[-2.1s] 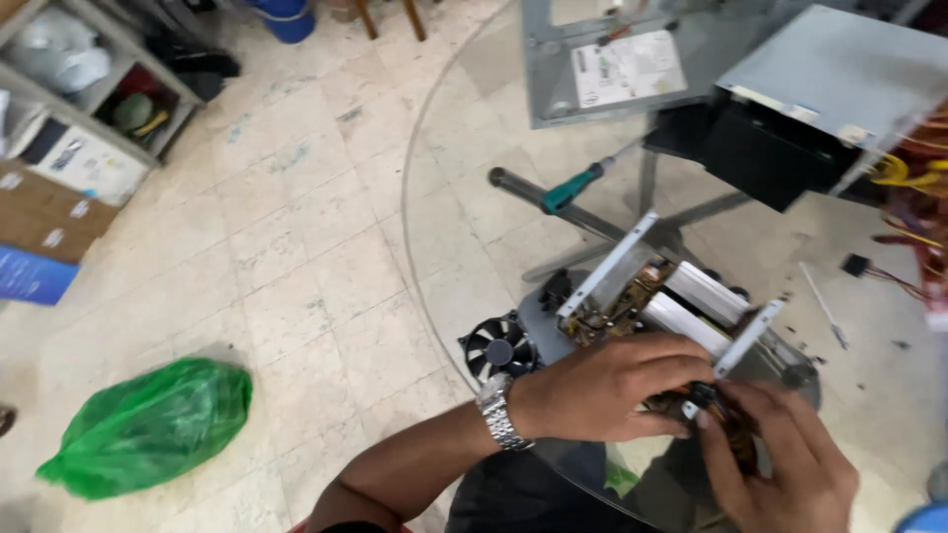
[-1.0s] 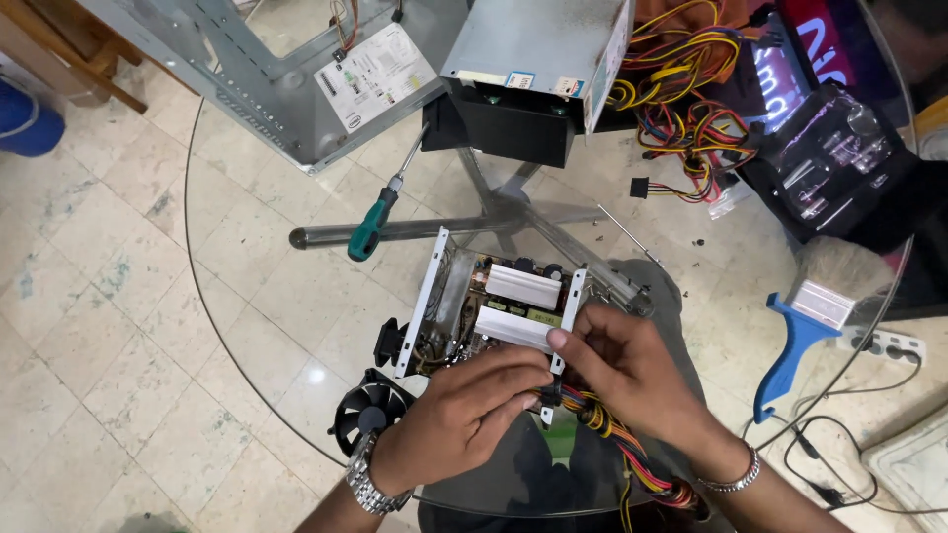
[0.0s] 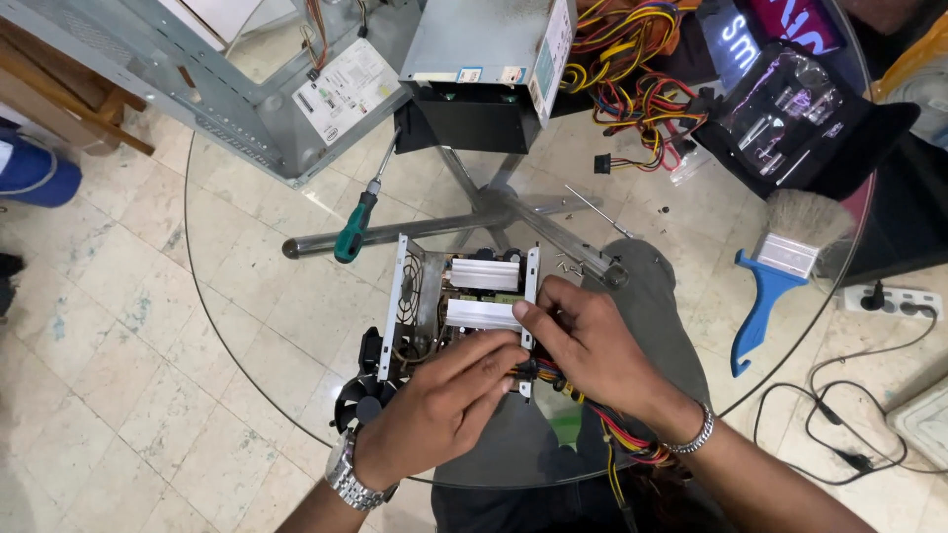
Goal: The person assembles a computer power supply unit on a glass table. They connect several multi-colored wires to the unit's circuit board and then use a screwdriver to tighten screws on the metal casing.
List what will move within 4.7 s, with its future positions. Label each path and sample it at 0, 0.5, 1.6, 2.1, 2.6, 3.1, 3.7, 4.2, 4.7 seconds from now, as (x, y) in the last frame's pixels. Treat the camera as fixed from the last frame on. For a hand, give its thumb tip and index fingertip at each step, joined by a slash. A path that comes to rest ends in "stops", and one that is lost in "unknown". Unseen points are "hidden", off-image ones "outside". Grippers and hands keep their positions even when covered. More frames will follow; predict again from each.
multi-colored power supply wire bundle: (567, 386) (542, 388) (541, 379) (546, 384) hidden hidden (524, 374) (525, 374) (532, 371)
left hand: (508, 382)/(527, 351) (517, 387)/(525, 353) (507, 393)/(510, 347) (515, 391)/(526, 359) (520, 379)/(522, 356) (527, 373)/(522, 350) (533, 394)/(517, 376) (537, 393)/(524, 390) (498, 382)/(505, 353)
right hand: (519, 305)/(554, 333) (535, 410)/(533, 360) (538, 407)/(539, 359) (547, 400)/(545, 371) (542, 379)/(540, 365) (539, 371)/(547, 389) (539, 386)/(552, 395) (540, 366)/(572, 409) (541, 365)/(557, 408)

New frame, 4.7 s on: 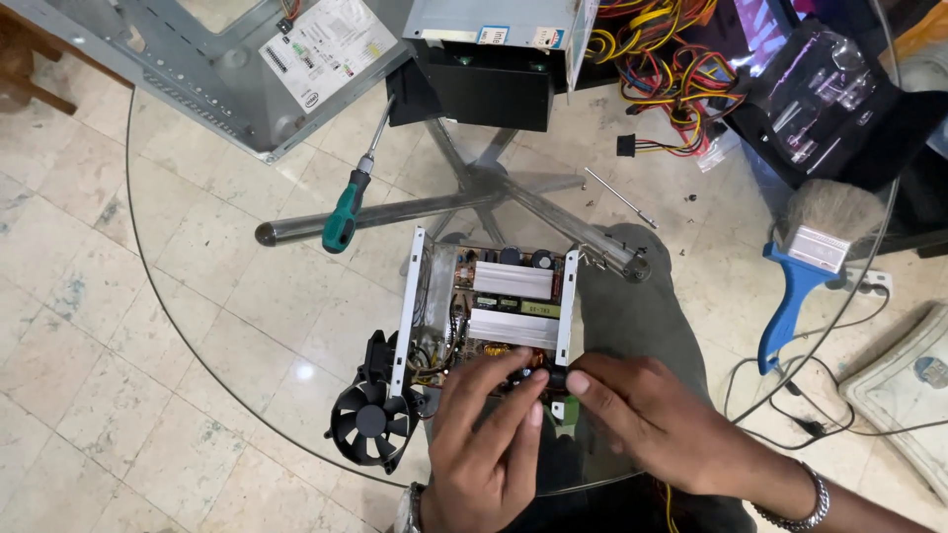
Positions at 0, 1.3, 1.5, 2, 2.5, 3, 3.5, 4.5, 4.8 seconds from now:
open power supply unit with circuit board: (490, 321) (491, 323) (491, 323) (495, 296) stops
multi-colored power supply wire bundle: (557, 379) (602, 396) (567, 383) (569, 319) (629, 329) stops
black cooling fan: (370, 419) (370, 419) (370, 419) (399, 414) (377, 413) stops
green-handled screwdriver: (351, 198) (351, 198) (351, 198) (351, 198) (347, 204) (344, 209) (340, 215) (539, 169) (844, 32)
left hand: (535, 403)/(543, 370) (534, 426)/(531, 394) (431, 394)/(400, 354) (454, 413)/(416, 357) (494, 249)/(495, 195) (440, 163)/(442, 137) (386, 152)/(337, 166) (463, 147)/(448, 129) (512, 200)/(504, 173)
right hand: (569, 374)/(583, 417) (577, 411)/(595, 355) (539, 459)/(580, 377) (576, 358)/(582, 299) (753, 290)/(769, 250) (833, 260)/(835, 243) (699, 221)/(703, 209) (530, 243)/(544, 161) outside

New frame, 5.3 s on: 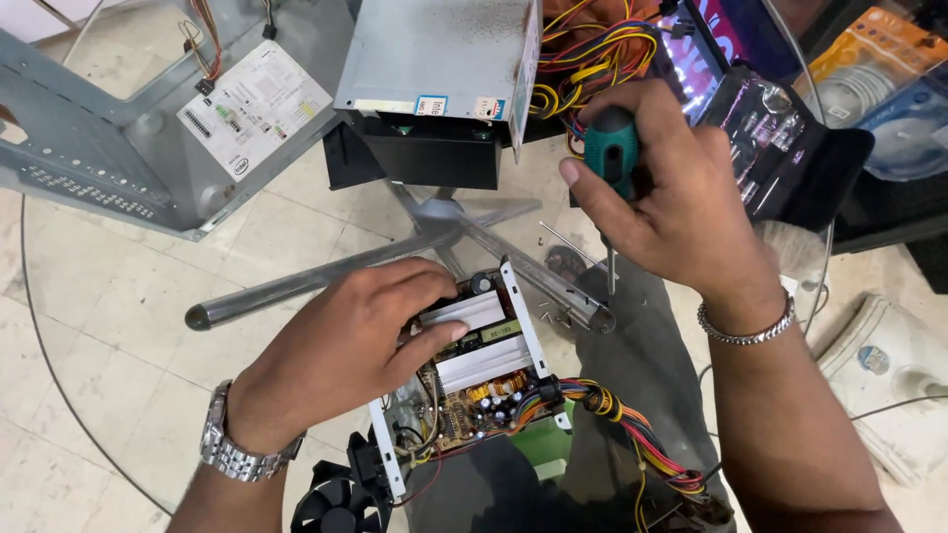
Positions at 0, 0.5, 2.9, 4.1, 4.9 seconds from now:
open power supply unit with circuit board: (459, 373) (458, 394) stops
green-handled screwdriver: (610, 166) (567, 208) (691, 146) (640, 206) (577, 206)
small metal screw: hidden hidden (480, 267) (442, 265) (426, 244)
left hand: (461, 328)/(457, 297) (460, 348)/(448, 309) (477, 279)/(469, 268) (459, 276)/(446, 265) (440, 250)/(422, 252)
right hand: (571, 163)/(595, 114) (530, 215)/(549, 174) (748, 138)/(741, 123) (724, 152)/(761, 99) (615, 176)/(675, 134)

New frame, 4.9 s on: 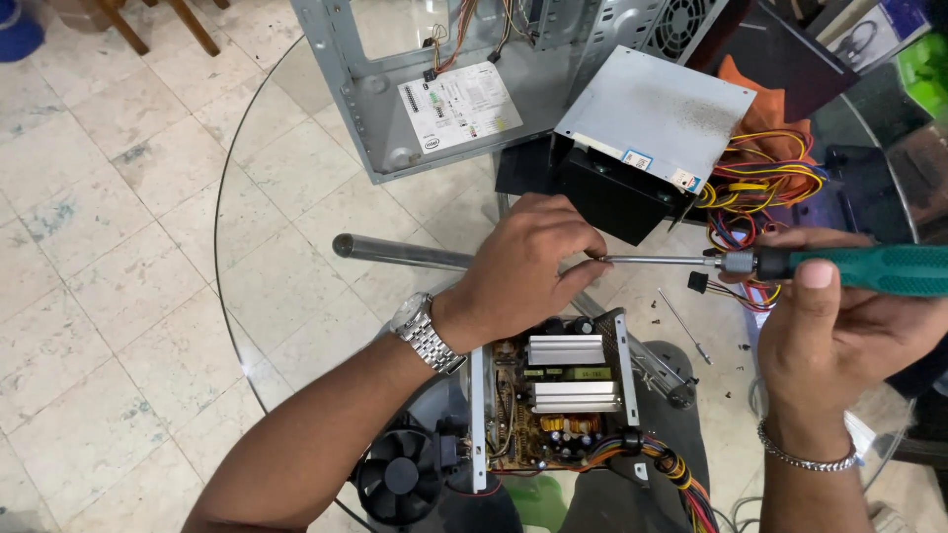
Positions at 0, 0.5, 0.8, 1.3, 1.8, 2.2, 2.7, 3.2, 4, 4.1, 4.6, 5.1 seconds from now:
open power supply unit with circuit board: (551, 401) (551, 401) (551, 401) (551, 401) (557, 393) (559, 396) (567, 402) stops
green-handled screwdriver: (807, 266) (805, 246) (814, 243) (785, 241) (772, 246) (766, 252) (722, 263) (693, 285) (682, 284) (684, 286) (686, 288) (627, 273)
small metal screw: (603, 259) (597, 253) (598, 250) (597, 254) (603, 266) (597, 271) (565, 293) (523, 316) (513, 317) (515, 317) (519, 325) (503, 318)
left hand: (611, 268)/(598, 263) (604, 267)/(590, 258) (606, 277)/(598, 247) (503, 308)/(501, 306) (493, 303)/(505, 317) (503, 312)/(505, 316) (506, 309)/(508, 309) (508, 317)/(509, 314) (512, 318)/(510, 315) (513, 318)/(510, 316) (498, 318)/(507, 319) (503, 312)/(510, 318)
right hand: (820, 262)/(879, 250) (809, 244)/outside (822, 243)/outside (810, 245)/(805, 231) (794, 253)/(760, 259) (791, 259)/(778, 246) (751, 264)/(737, 243) (712, 287)/(791, 241) (703, 283)/(774, 239) (704, 284)/(776, 240) (706, 292)/(789, 233) (626, 283)/(699, 200)

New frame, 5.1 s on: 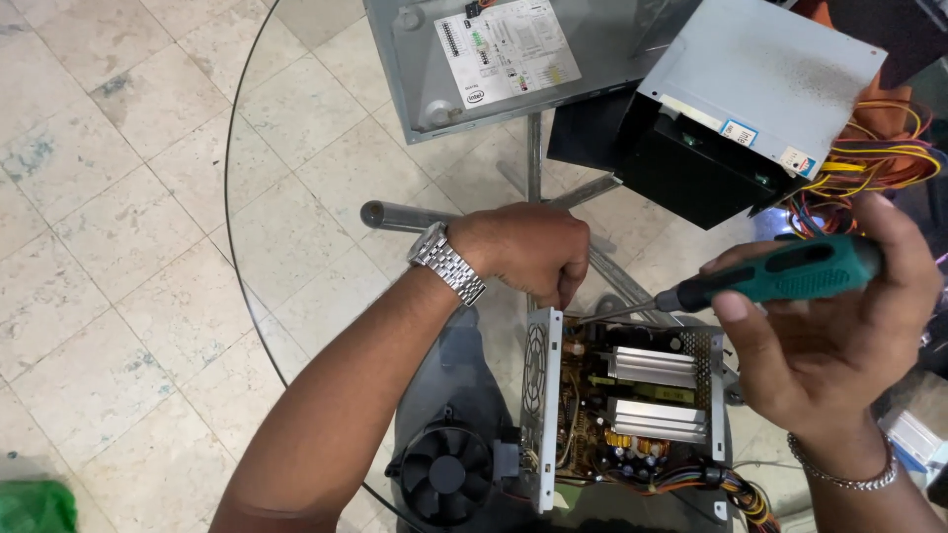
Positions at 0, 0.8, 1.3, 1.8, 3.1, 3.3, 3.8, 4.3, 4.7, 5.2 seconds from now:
green-handled screwdriver: (736, 283) (698, 286) (661, 296) (665, 294) (671, 293) (672, 288) (670, 298) (689, 308) (674, 305) (677, 302)
left hand: (551, 301)/(558, 307) (550, 301)/(557, 306) (553, 297)/(563, 306) (619, 337)/(638, 296) (633, 327)/(667, 293) (639, 333)/(663, 294) (627, 343)/(672, 298) (662, 357)/(689, 303) (643, 337)/(672, 306) (629, 338)/(643, 321)
right hand: (728, 292)/(860, 204) (684, 303)/(790, 225) (673, 317)/(725, 236) (611, 313)/(706, 254) (671, 326)/(710, 254) (660, 321)/(716, 257) (659, 336)/(711, 265) (642, 329)/(706, 285) (629, 325)/(713, 270) (660, 339)/(734, 260)

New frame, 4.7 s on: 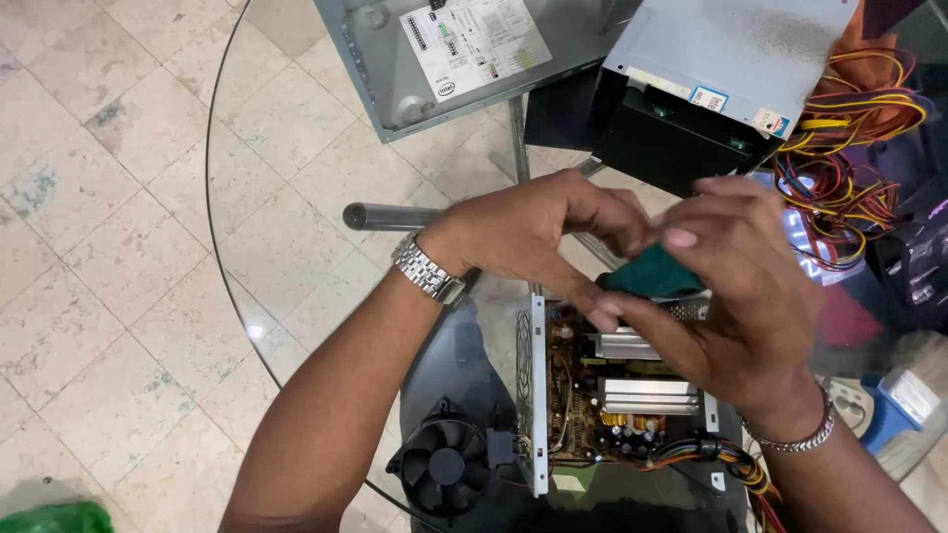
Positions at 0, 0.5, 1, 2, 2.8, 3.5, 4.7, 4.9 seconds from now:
green-handled screwdriver: (643, 277) (642, 273) (641, 266) (625, 264) (632, 278) (623, 288) outside outside
left hand: (615, 311)/(644, 278) (601, 314)/(617, 296) (608, 310)/(652, 277) (588, 320)/(605, 304) (599, 319)/(560, 284) (594, 319)/(588, 311) (641, 343)/(697, 315) (666, 289)/(682, 275)
right hand: (601, 301)/(672, 237) (627, 311)/(682, 224) (606, 299)/(674, 220) (598, 303)/(659, 231) (602, 317)/(654, 240) (581, 306)/(628, 259) outside outside

